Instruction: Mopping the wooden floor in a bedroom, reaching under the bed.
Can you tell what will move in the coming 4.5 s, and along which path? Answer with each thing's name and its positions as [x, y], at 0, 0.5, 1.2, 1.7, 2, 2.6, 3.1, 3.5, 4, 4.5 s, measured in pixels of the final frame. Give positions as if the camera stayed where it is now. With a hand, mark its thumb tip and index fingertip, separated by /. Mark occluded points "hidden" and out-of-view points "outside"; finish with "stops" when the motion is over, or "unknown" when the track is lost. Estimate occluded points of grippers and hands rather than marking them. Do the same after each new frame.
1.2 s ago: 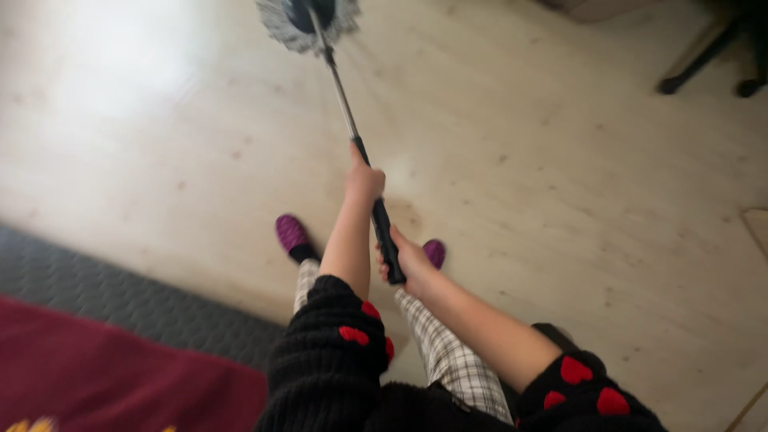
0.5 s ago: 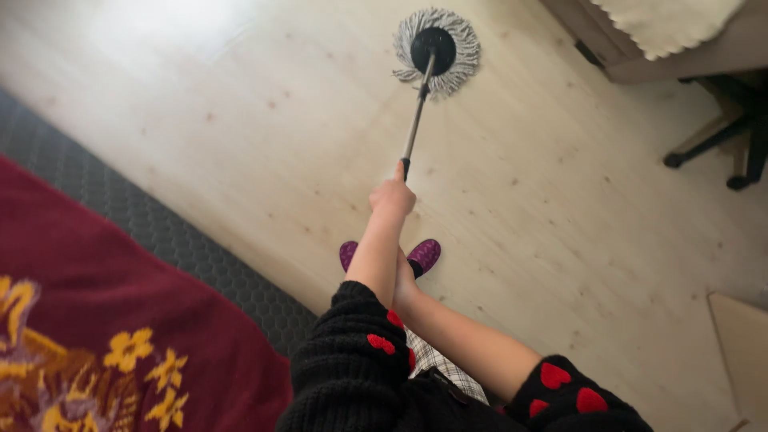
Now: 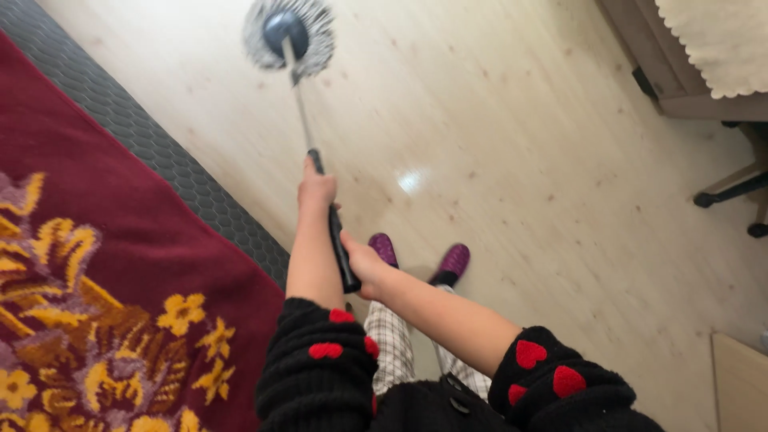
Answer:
spin mop with round gray head and black handle: [306, 127] [277, 235] [539, 200] [598, 250] [512, 234] [354, 310] [470, 309] [614, 319] [661, 389] [523, 347]
left hand: [327, 181]/[304, 155] [317, 262]/[287, 252] [531, 244]/[515, 211] [560, 294]/[560, 261] [488, 275]/[481, 242] [391, 346]/[360, 332] [488, 337]/[457, 317] [600, 359]/[580, 324] [614, 406]/[613, 372] [494, 373]/[490, 340]
right hand: [347, 228]/[326, 241] [349, 303]/[354, 327] [557, 301]/[538, 313] [560, 350]/[540, 344] [495, 338]/[472, 342] [423, 397]/[422, 416] [522, 395]/[517, 410] [616, 421]/[598, 431] outside outside

